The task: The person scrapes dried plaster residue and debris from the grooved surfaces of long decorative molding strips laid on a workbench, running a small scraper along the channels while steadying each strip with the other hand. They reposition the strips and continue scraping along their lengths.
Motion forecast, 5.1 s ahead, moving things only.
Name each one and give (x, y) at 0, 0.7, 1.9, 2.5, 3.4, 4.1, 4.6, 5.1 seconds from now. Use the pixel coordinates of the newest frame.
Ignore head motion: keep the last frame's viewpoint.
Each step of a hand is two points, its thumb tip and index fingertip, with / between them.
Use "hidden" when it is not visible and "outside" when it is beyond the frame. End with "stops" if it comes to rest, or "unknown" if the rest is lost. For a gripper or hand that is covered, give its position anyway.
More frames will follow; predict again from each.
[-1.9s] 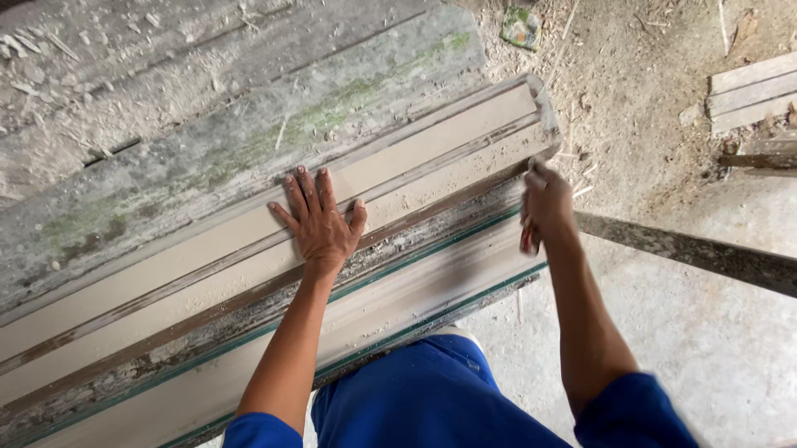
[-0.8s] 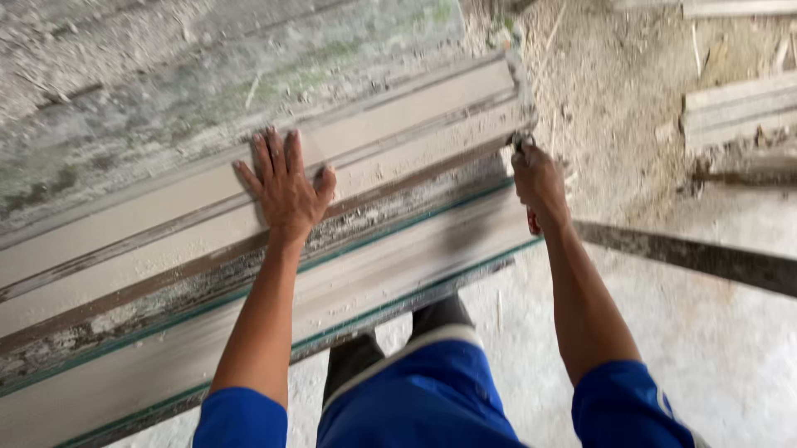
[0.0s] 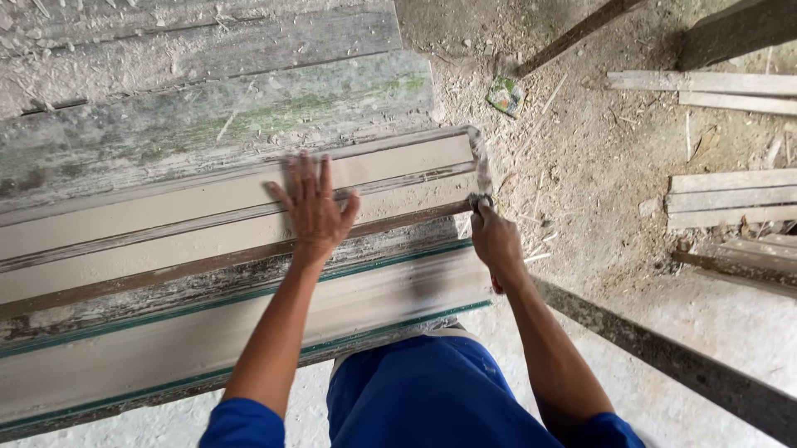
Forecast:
small metal scraper with red handle: (489, 239) (496, 197) (511, 219) (507, 238) (482, 145) (554, 105) (507, 145) (490, 107)
left hand: (354, 194)/(320, 154) (362, 191)/(333, 157) (364, 191)/(336, 158) (366, 194)/(336, 160) (361, 192)/(333, 161) (366, 189)/(338, 156) (361, 184)/(333, 152) (306, 177)/(243, 162)
right hand: (477, 189)/(480, 188) (481, 169)/(481, 168) (500, 188)/(495, 191) (494, 212)/(495, 195) (472, 119)/(469, 101) (540, 115)/(539, 114) (493, 147)/(496, 138) (475, 114)/(453, 115)

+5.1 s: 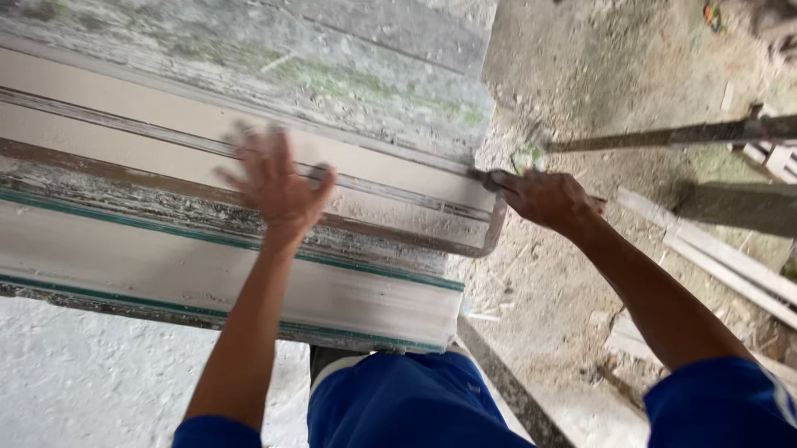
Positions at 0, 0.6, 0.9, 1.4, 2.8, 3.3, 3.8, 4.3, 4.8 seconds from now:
small metal scraper with red handle: (529, 188) (523, 177) (498, 168) (488, 160) (369, 113) (378, 129) (348, 113) (300, 96) (298, 101)
left hand: (334, 167)/(281, 124) (318, 180)/(236, 128) (320, 181)/(239, 126) (321, 176)/(239, 121) (326, 174)/(247, 120) (338, 181)/(265, 128) (206, 134)/(100, 90) (211, 144)/(97, 91) (211, 142)/(101, 92)
right hand: (513, 187)/(493, 177) (489, 175)/(483, 160) (475, 171)/(470, 157) (481, 160)/(465, 154) (344, 126)/(342, 107) (352, 138)/(360, 126) (318, 121)/(324, 107) (269, 105)/(280, 91) (268, 110)/(274, 92)

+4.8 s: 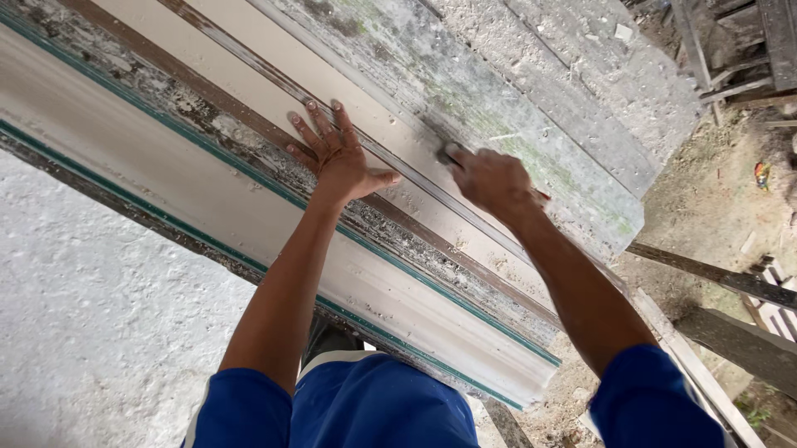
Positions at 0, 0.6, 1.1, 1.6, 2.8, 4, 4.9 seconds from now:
small metal scraper with red handle: (486, 173) (462, 153) (449, 168) (441, 146) (385, 99) (372, 59) (614, 275)
left hand: (399, 179)/(328, 106) (403, 186)/(340, 116) (305, 112)/(225, 29) (309, 116)/(224, 30) (309, 111)/(224, 23) (310, 107)/(229, 24) (300, 117)/(215, 30)
right hand: (460, 172)/(462, 153) (435, 153)/(442, 141) (428, 161)/(435, 147) (413, 137)/(422, 131) (352, 94)/(364, 85) (333, 60)/(339, 49) (589, 256)/(598, 253)

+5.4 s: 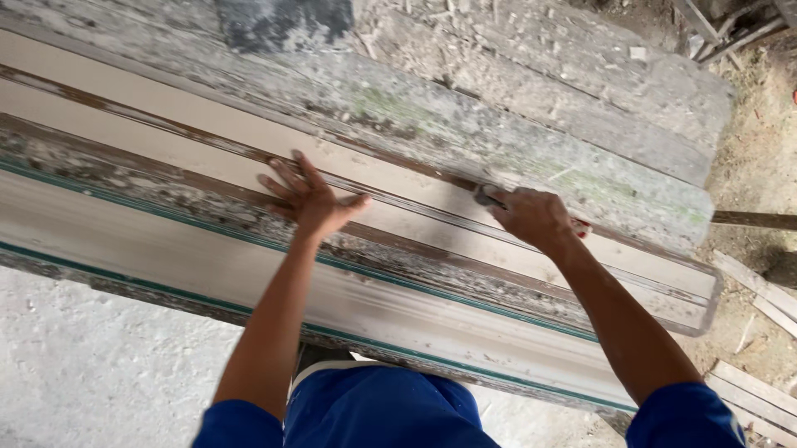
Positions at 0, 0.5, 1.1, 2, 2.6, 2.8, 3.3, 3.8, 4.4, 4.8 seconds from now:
small metal scraper with red handle: (528, 210) (440, 174) (446, 175) (292, 120) (494, 226) (471, 218) (352, 169) (413, 186) (350, 155) (310, 128)
left hand: (375, 199)/(292, 149) (297, 166)/(223, 124) (236, 151)/(140, 110) (226, 153)/(134, 118) (216, 190)/(127, 130) (204, 183)/(127, 124) (227, 173)/(160, 130) (158, 137)/(74, 86) (155, 129)/(62, 77) (160, 130)/(61, 74)
right hand: (491, 206)/(492, 187) (402, 173)/(406, 154) (395, 167)/(402, 147) (286, 118)/(297, 119) (472, 217)/(476, 197) (434, 207)/(434, 192) (315, 167)/(316, 147) (379, 179)/(385, 161) (315, 154)/(318, 140) (276, 128)/(284, 119)

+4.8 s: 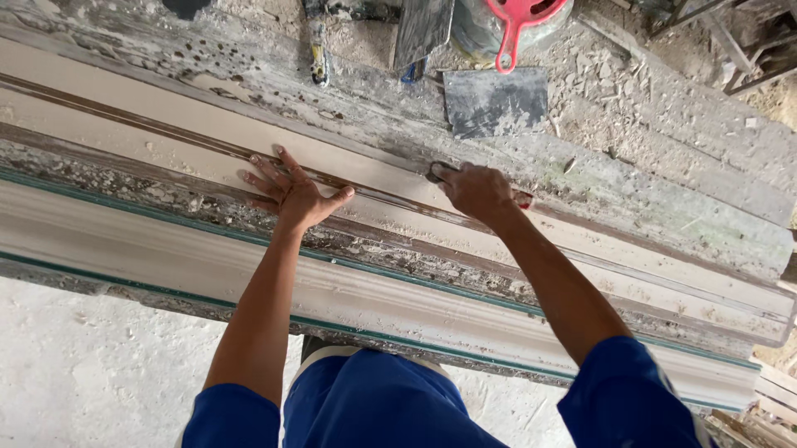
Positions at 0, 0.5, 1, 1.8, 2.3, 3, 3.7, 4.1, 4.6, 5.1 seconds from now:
small metal scraper with red handle: (477, 185) (453, 176) (421, 150) (495, 191) (454, 174) (466, 184) (367, 143) (396, 152) (500, 193) (542, 219)
right hand: (449, 186)/(446, 174) (428, 177)/(425, 168) (389, 156)/(386, 147) (460, 188)/(456, 174) (420, 175)/(417, 158) (416, 176)/(412, 158) (337, 145)/(337, 131) (350, 145)/(346, 137) (489, 192)/(486, 175) (511, 213)/(511, 195)

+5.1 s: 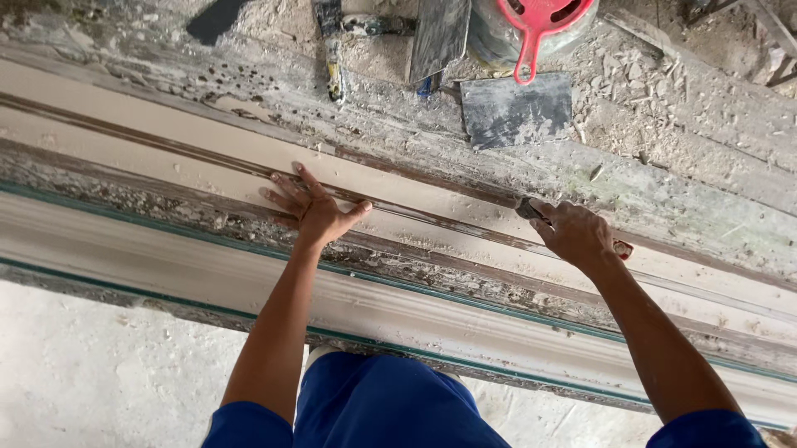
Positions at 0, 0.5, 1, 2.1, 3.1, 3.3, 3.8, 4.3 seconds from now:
small metal scraper with red handle: (569, 228) (376, 158) (361, 151) (319, 127) (261, 96) (314, 91) (319, 120) (413, 145)
left hand: (370, 207)/(293, 166) (377, 207)/(320, 168) (234, 162)/(144, 121) (243, 155)/(155, 118) (240, 149)/(151, 112) (242, 152)/(158, 117) (245, 158)/(157, 122) (244, 164)/(158, 127)
right hand: (535, 222)/(535, 203) (344, 166)/(353, 151) (330, 156)/(348, 148) (283, 131)/(294, 119) (221, 98)/(235, 92) (290, 96)/(307, 92) (279, 118)/(300, 123) (394, 148)/(376, 121)

